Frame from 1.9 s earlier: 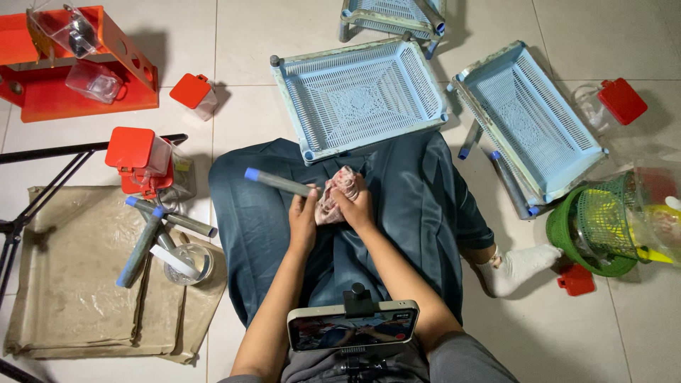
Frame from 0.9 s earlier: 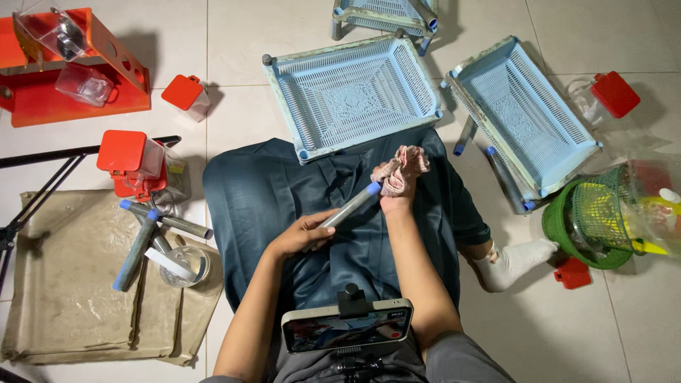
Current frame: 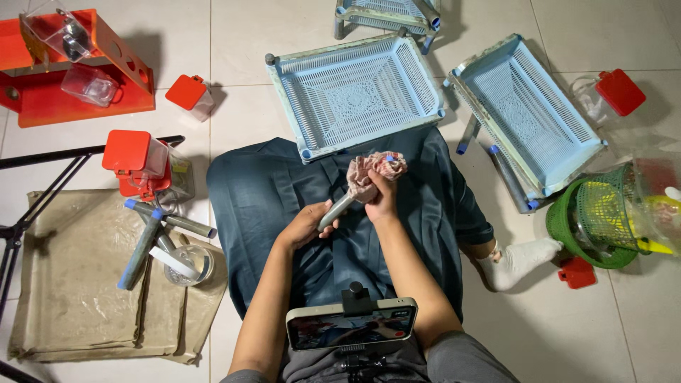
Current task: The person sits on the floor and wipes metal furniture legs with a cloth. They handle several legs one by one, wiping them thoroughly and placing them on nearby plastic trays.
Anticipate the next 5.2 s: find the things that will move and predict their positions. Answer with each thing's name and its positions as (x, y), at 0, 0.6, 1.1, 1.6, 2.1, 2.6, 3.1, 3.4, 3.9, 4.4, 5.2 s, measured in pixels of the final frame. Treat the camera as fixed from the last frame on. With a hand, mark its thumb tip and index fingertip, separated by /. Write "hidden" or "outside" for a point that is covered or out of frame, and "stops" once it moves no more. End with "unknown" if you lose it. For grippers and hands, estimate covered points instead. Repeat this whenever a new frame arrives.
red and white checked cloth: (372, 173) (351, 176) (377, 168) (352, 176) (339, 184) (375, 166) (382, 164) (388, 164) (372, 168) (378, 164) (326, 195)
grey metal leg with blue tips: (354, 195) (346, 186) (352, 194) (355, 173) (349, 170) (345, 192) (344, 188) (330, 184) (322, 183) (344, 191) (311, 182)
left hand: (329, 202)/(342, 213) (330, 208)/(327, 199) (328, 199)/(337, 211) (326, 197)/(332, 197) (326, 201)/(324, 190) (320, 195)/(326, 202) (328, 201)/(322, 195) (305, 190)/(300, 183) (297, 192)/(289, 178) (316, 191)/(321, 214) (323, 200)/(313, 186)
right hand: (371, 174)/(373, 158) (354, 177)/(354, 162) (380, 165)/(379, 155) (356, 174)/(358, 162) (344, 181)/(346, 167) (381, 166)/(378, 156) (385, 164)/(383, 153) (393, 161)/(390, 152) (375, 164)/(374, 155) (378, 162)/(377, 152) (320, 198)/(333, 177)

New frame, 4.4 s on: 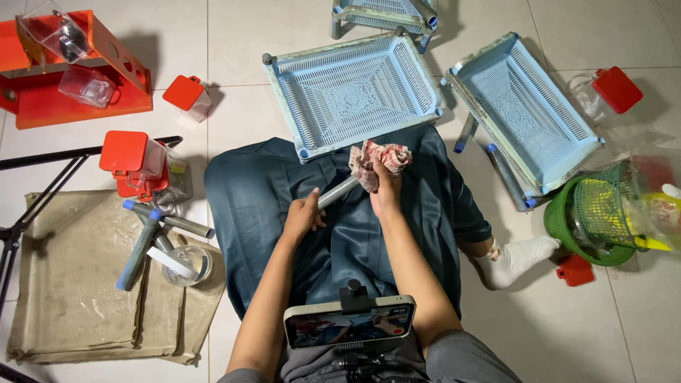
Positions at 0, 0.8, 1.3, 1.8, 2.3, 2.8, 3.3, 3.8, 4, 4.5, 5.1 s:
red and white checked cloth: (377, 163) (325, 193) (316, 206) (313, 215) (312, 216) (321, 215) (317, 213) (320, 205) (319, 209) (337, 202) (316, 197)
grey metal leg with blue tips: (343, 189) (309, 181) (297, 184) (289, 183) (277, 185) (288, 180) (281, 180) (286, 182) (278, 183) (283, 188) (255, 187)
left hand: (314, 190)/(320, 212) (321, 198)/(311, 184) (301, 193)/(299, 184) (287, 189)/(290, 181) (272, 187)/(273, 179) (291, 186)/(290, 174) (281, 184)/(280, 169) (296, 185)/(288, 179) (279, 182)/(277, 174) (285, 177)/(286, 190) (237, 168)/(253, 182)
right hand: (376, 161)/(376, 151) (319, 196)/(331, 176) (310, 216)/(314, 186) (312, 219)/(302, 190) (312, 220)/(302, 196) (319, 218)/(310, 196) (318, 212)/(307, 200) (314, 217)/(321, 189) (313, 213)/(313, 187) (334, 191)/(321, 195) (314, 193)/(313, 184)

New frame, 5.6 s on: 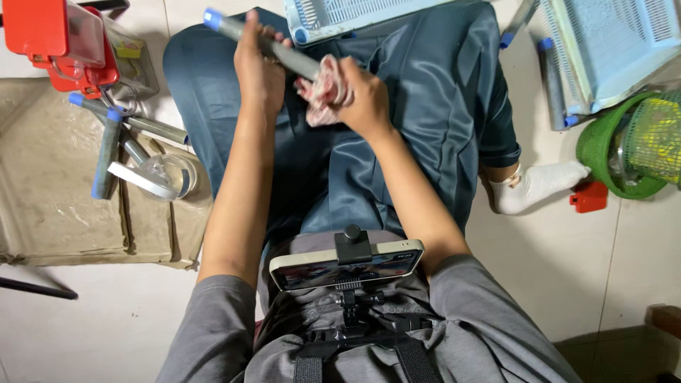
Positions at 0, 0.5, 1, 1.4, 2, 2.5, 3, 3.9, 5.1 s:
red and white checked cloth: (326, 91) (323, 77) (365, 55) (498, 52) (500, 76) (502, 73) (502, 73) (377, 51) outside
grey metal leg with blue tips: (268, 48) (259, 21) hidden hidden hidden hidden hidden hidden outside
grey metal leg with one blue tip: (519, 21) (519, 21) (519, 21) (519, 21) (519, 21) (515, 22) (519, 17) outside outside
left hand: (249, 19)/(260, 30) (263, 10)/(279, 22) (314, 39)/(288, 13) (438, 20)/outside (483, 64)/(493, 37) (476, 71)/(480, 70) (483, 70)/(483, 70) (344, 62)/(354, 43) (290, 46)/(245, 34)
right hand: (317, 95)/(333, 64) (322, 75)/(333, 46) (368, 48)/(378, 26) (503, 48)/(512, 37) (488, 72)/(519, 73) (487, 76)/(522, 67) (495, 68)/(514, 67) (368, 37)/(373, 27) outside

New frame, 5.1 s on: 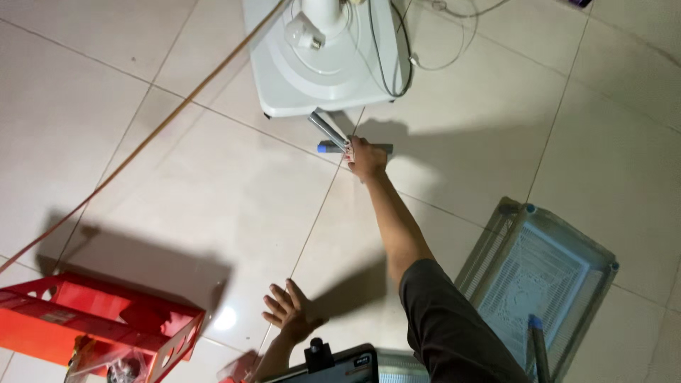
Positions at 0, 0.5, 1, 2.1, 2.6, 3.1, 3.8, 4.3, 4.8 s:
red and white checked cloth: (350, 152) (354, 323) outside outside outside outside outside outside outside
grey metal leg with blue tips: (355, 148) (362, 376) outside outside outside stops
grey metal leg with one blue tip: (330, 130) (335, 312) outside outside outside outside outside outside outside
left hand: (326, 323)/(286, 285) (326, 303)/(289, 274) outside outside outside outside outside outside outside
right hand: (349, 167)/(353, 147) (348, 316)/(357, 312) outside/(361, 381) outside outside outside outside outside outside

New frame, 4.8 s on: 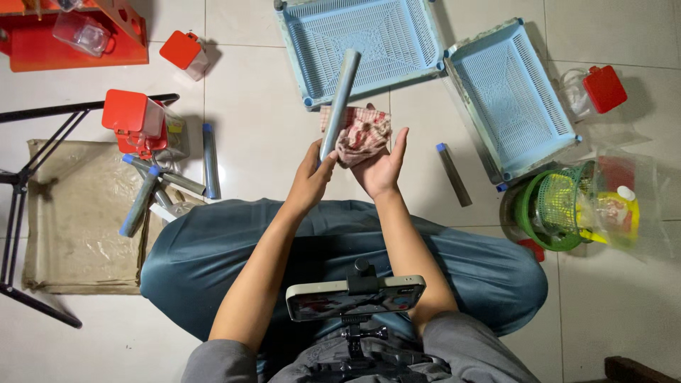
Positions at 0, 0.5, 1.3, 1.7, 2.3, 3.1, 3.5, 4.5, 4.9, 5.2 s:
red and white checked cloth: (358, 133) (367, 154) (373, 169) (364, 179) (384, 168) (357, 178) (368, 168) (365, 176) (356, 183) (350, 186)
grey metal leg with one blue tip: (339, 104) (373, 126) (385, 149) (376, 154) (357, 175) (340, 174) (351, 168) (356, 167) stops
left hand: (336, 153)/(336, 142) (350, 174)/(349, 156) (356, 187)/(360, 169) (346, 181)/(357, 182) (337, 190)/(339, 175) (315, 182)/(316, 190) (321, 179)/(321, 176) (317, 175)/(317, 164) (327, 189)/(329, 188) (327, 192)/(329, 193)
right hand: (405, 130)/(365, 112) (367, 162)/(362, 144) (373, 169)/(369, 162) (367, 166)/(365, 161) (394, 146)/(390, 148) (364, 162)/(357, 163) (385, 156)/(374, 156) (379, 159)/(371, 160) (364, 172)/(366, 169) (352, 171)/(357, 163)

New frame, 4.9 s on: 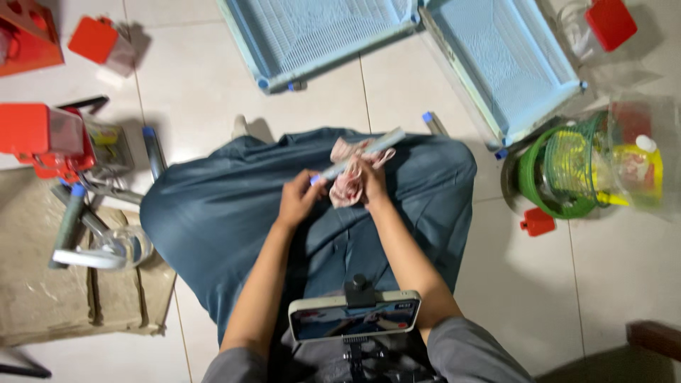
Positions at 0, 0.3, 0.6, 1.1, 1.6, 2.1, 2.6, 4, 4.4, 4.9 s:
red and white checked cloth: (351, 172) (344, 176) (355, 169) (340, 172) (337, 171) (334, 177) (331, 170) (327, 189) (335, 196) (333, 205)
grey metal leg with one blue tip: (359, 156) (353, 158) (351, 162) (348, 154) (348, 148) (343, 152) (342, 142) (314, 140) (318, 145) (295, 157)
left hand: (321, 182)/(323, 181) (321, 185)/(323, 186) (314, 185)/(321, 194) (312, 184)/(316, 188) (318, 189)/(319, 177) (301, 176)/(314, 184) (316, 189)/(309, 181) (317, 167)/(313, 154) (320, 160)/(321, 152) (297, 167)/(302, 158)
right hand: (358, 160)/(359, 156) (345, 161)/(350, 151) (360, 149)/(355, 149) (342, 155)/(344, 146) (338, 155)/(339, 147) (336, 156)/(334, 148) (331, 153)/(332, 148) (317, 174)/(318, 158) (322, 182)/(322, 161) (316, 198)/(316, 181)

